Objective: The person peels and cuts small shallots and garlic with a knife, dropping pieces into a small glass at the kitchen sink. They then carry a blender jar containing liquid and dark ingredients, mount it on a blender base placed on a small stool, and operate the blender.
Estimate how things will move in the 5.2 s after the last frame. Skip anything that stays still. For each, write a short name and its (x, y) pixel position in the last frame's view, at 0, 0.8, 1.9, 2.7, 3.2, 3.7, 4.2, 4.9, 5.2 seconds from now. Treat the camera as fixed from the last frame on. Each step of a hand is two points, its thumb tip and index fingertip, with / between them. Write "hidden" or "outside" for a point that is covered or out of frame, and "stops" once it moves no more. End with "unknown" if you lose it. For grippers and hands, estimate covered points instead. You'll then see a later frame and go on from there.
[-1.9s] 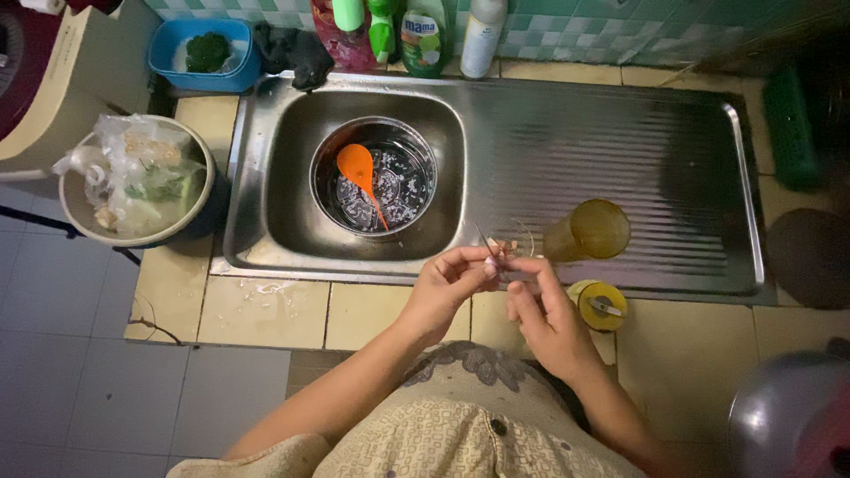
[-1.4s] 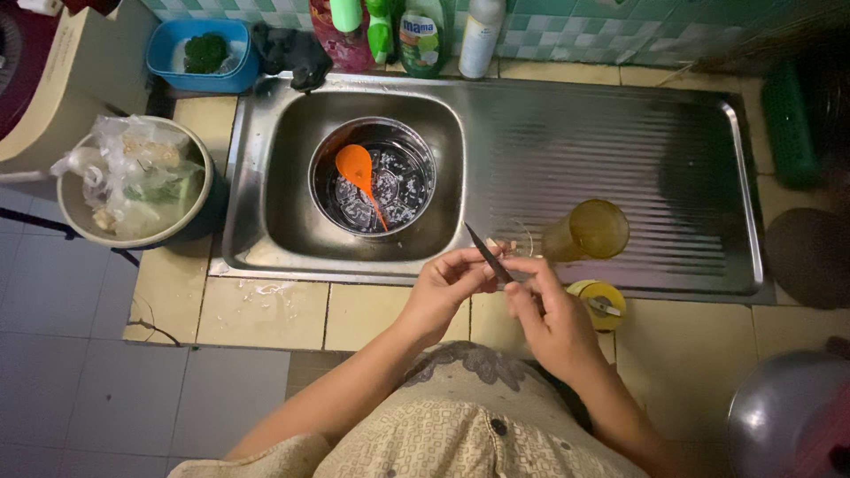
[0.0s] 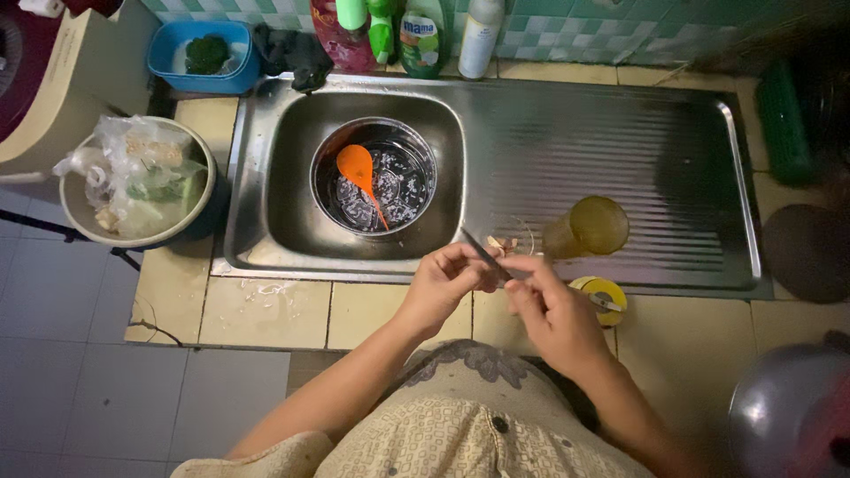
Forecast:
small purple shallot: (486, 274) (493, 262) (485, 252) (478, 249) (479, 257) stops
left hand: (487, 265)/(493, 263) (484, 268)/(493, 251) (481, 261)/(485, 237) (474, 255)/(470, 241) (479, 258)/(470, 231) (481, 264)/(477, 246) (478, 264)/(472, 248) (471, 264)/(473, 241) (469, 263)/(478, 248)
right hand: (510, 287)/(506, 259) (527, 273)/(511, 259) (523, 266)/(504, 255) (522, 266)/(515, 243) (499, 273)/(494, 247) (498, 279)/(498, 253) (497, 279)/(491, 253) (520, 269)/(500, 255) (523, 274)/(508, 256)

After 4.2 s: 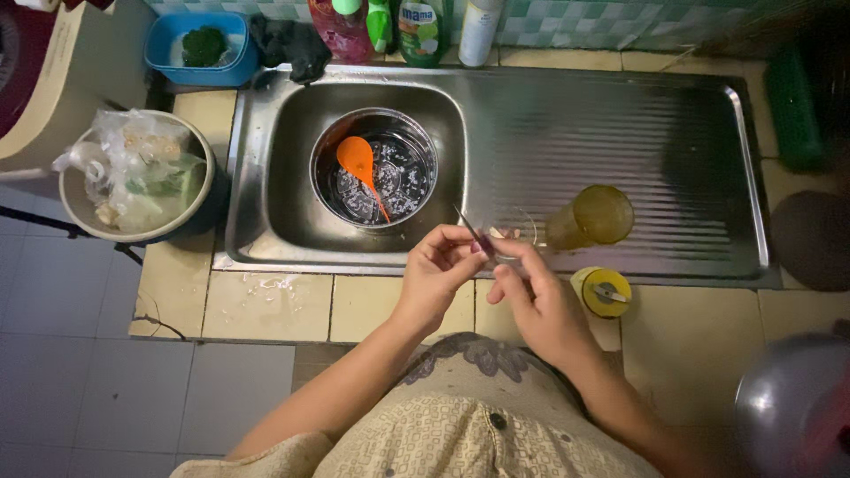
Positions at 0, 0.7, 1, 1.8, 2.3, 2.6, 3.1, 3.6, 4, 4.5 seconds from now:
small kitchen knife: (487, 250) (506, 253) (506, 250) (510, 254) (488, 272) (482, 271) (482, 268) (538, 262) (543, 265) (549, 256)
small purple shallot: (478, 247) (482, 245) (478, 248) (472, 253) (477, 268) (481, 276) (485, 286) (497, 240) hidden hidden
left hand: (480, 255)/(474, 239) (473, 255)/(475, 232) (471, 253)/(480, 239) (465, 259)/(464, 243) (477, 271)/(471, 265) (479, 276)/(471, 273) (487, 283)/(483, 289) (498, 246)/(487, 234) (511, 237)/(507, 216) (511, 233)/(510, 220)
right hand: (500, 269)/(492, 243) (523, 259)/(503, 245) (525, 264)/(510, 247) (530, 277)/(522, 252) (501, 286)/(502, 270) (497, 290)/(493, 266) (494, 287)/(504, 289) (552, 261)/(542, 272) (552, 272)/(533, 274) (559, 269)/(540, 268)

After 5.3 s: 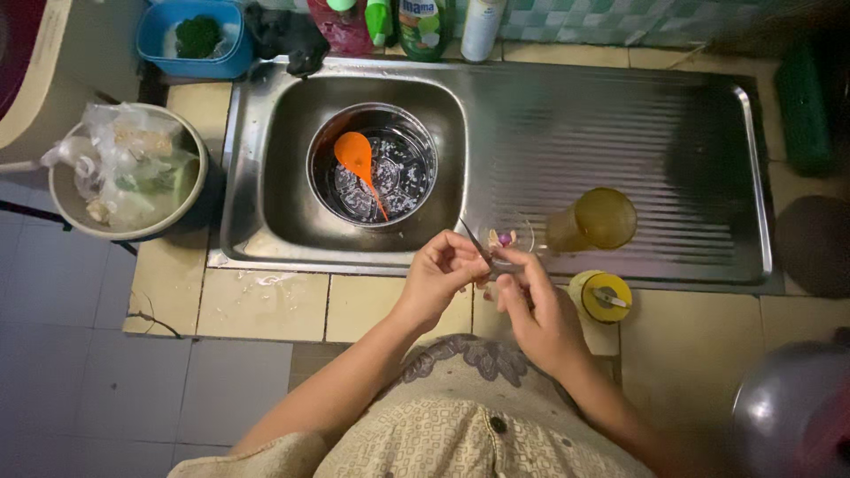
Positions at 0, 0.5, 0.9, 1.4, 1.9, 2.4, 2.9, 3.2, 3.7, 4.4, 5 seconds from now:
small kitchen knife: (486, 258) (487, 256) (486, 253) (478, 259) (509, 258) (470, 262) (472, 262) (489, 272) (474, 274) (469, 263) (489, 259)
small purple shallot: (481, 268) (484, 268) (485, 270) (480, 269) (471, 264) (466, 265) (471, 279) (465, 261) (465, 271) (468, 260) (467, 256)
left hand: (482, 262)/(475, 253) (483, 268)/(473, 261) (489, 274)/(481, 269) (477, 274)/(480, 259) (462, 267)/(471, 251) (462, 264)/(457, 256) (479, 285)/(475, 277) (466, 269)/(470, 248) (464, 271)/(467, 253) (462, 264)/(458, 253) (461, 260)/(468, 243)
right hand: (502, 280)/(500, 256) (503, 280)/(500, 262) (499, 274)/(504, 276) (491, 275)/(497, 275) (519, 258)/(514, 268) (483, 283)/(491, 254) (478, 276)/(493, 273) (491, 282)/(494, 261) (482, 290)/(486, 264) (483, 283)/(483, 258) (505, 263)/(483, 254)

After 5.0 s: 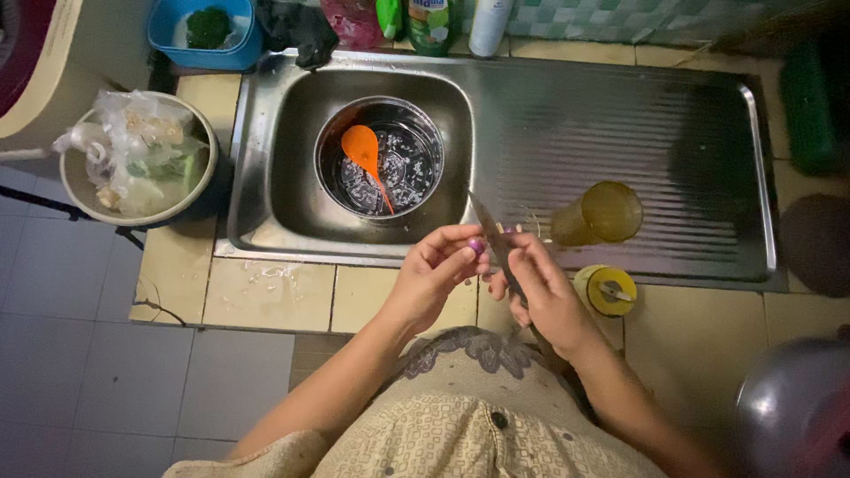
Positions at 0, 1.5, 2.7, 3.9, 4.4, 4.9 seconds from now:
small kitchen knife: (499, 248) (501, 253) (475, 249) (472, 252) (498, 239) (516, 242)
small purple shallot: (477, 246) (466, 241) (464, 249) (464, 251) (467, 249) (453, 245)
left hand: (471, 249)/(478, 233) (461, 244)/(463, 233) (462, 246)/(455, 236) (461, 250)/(470, 238) (464, 254)/(467, 238) (448, 246)/(447, 219)
right hand: (515, 252)/(493, 244) (508, 260)/(501, 238) (484, 262)/(480, 238) (486, 267)/(479, 242) (514, 250)/(499, 242) (530, 249)/(516, 244)

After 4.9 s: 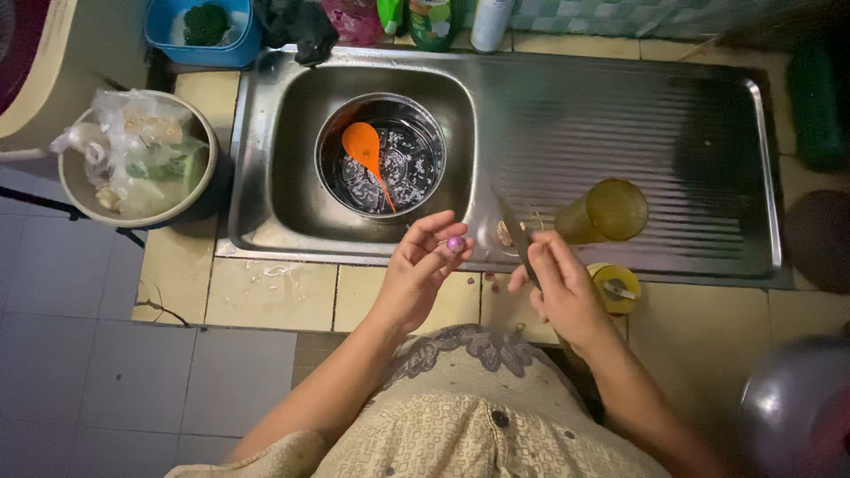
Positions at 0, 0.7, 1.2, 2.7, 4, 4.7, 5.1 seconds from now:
small kitchen knife: (519, 242) (549, 258) (561, 264) (518, 245) (530, 249) (521, 255) (533, 257)
small purple shallot: (456, 244) (512, 219) hidden (516, 221) stops
left hand: (451, 246)/(449, 218) (508, 226)/(519, 198) (522, 236)/(524, 235) (522, 260)/(512, 260) (503, 252)/(506, 242) (500, 252)/(497, 243) (509, 256)/(513, 250)
right hand: (534, 248)/(519, 243) (532, 287)/(539, 285) (540, 280)/(546, 277) (526, 261)/(534, 262) (541, 254)/(529, 244) (528, 264)/(521, 250) (548, 264)/(534, 267)

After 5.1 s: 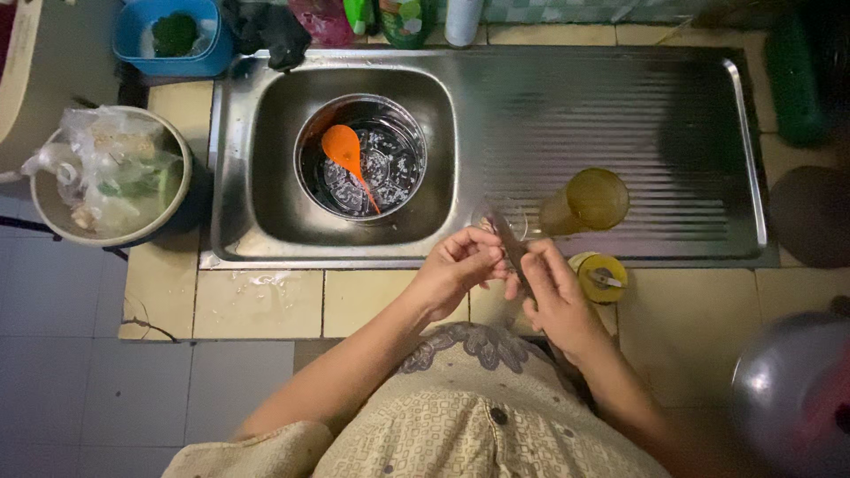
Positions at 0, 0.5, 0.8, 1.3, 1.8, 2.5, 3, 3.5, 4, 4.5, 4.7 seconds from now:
small kitchen knife: (514, 252) (540, 244) (535, 238) (532, 256) (545, 257) (544, 249) (545, 250) (499, 243) (515, 246) (517, 237) (515, 233)
small garlic clove: (502, 252) (526, 244) (523, 242) hidden hidden hidden hidden hidden hidden hidden hidden
small garlic clove: hidden hidden hidden hidden hidden hidden (505, 223) (496, 247) (505, 241) (507, 248) (510, 249)
left hand: (492, 252)/(495, 246) (516, 240)/(519, 230) (513, 238)/(514, 227) (500, 215)/(505, 203) (502, 225)/(502, 221) (499, 232)/(502, 218) (505, 219)/(512, 212) (488, 240)/(490, 234) (494, 243)/(494, 240) (503, 246)/(500, 244) (506, 250)/(504, 245)
right hand: (529, 258)/(516, 262) (553, 240)/(539, 246) (548, 238)/(537, 240) (545, 260)/(522, 261) (533, 269)/(526, 273) (531, 264)/(527, 258) (559, 250)/(535, 241) (505, 262)/(507, 235) (513, 256)/(513, 255) (518, 246)/(519, 261) (523, 241)/(522, 257)

